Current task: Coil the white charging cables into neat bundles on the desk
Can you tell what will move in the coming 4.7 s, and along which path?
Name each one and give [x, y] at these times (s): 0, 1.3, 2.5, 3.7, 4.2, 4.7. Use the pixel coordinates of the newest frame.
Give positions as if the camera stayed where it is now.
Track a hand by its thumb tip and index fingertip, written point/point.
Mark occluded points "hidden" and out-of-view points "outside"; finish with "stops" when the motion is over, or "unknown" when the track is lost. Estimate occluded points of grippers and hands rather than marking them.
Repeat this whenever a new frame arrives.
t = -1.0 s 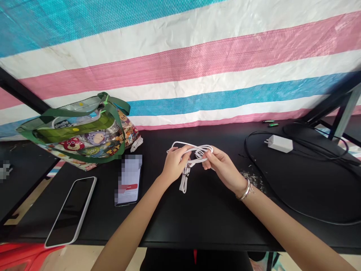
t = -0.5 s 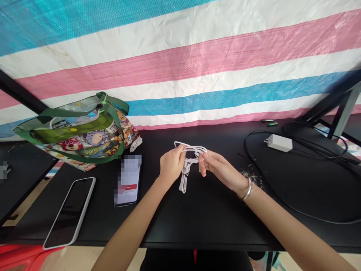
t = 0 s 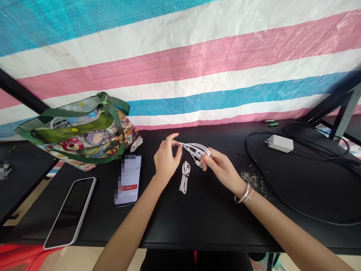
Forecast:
left hand: [176, 147]/[178, 135] [191, 145]/[186, 149] [184, 151]/[190, 152] [187, 148]/[188, 149] [188, 149]/[191, 151] [190, 149]/[191, 146]
right hand: [203, 154]/[203, 166] [209, 147]/[205, 154] [201, 156]/[199, 163] [192, 168]/[197, 163] [202, 163]/[202, 161] [203, 153]/[206, 163]

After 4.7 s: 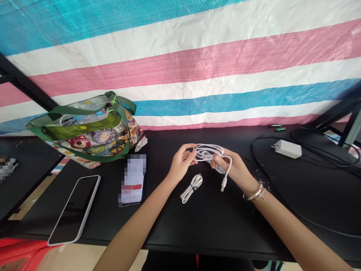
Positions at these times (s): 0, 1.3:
left hand: [196, 151]/[197, 148] [196, 157]/[205, 152]

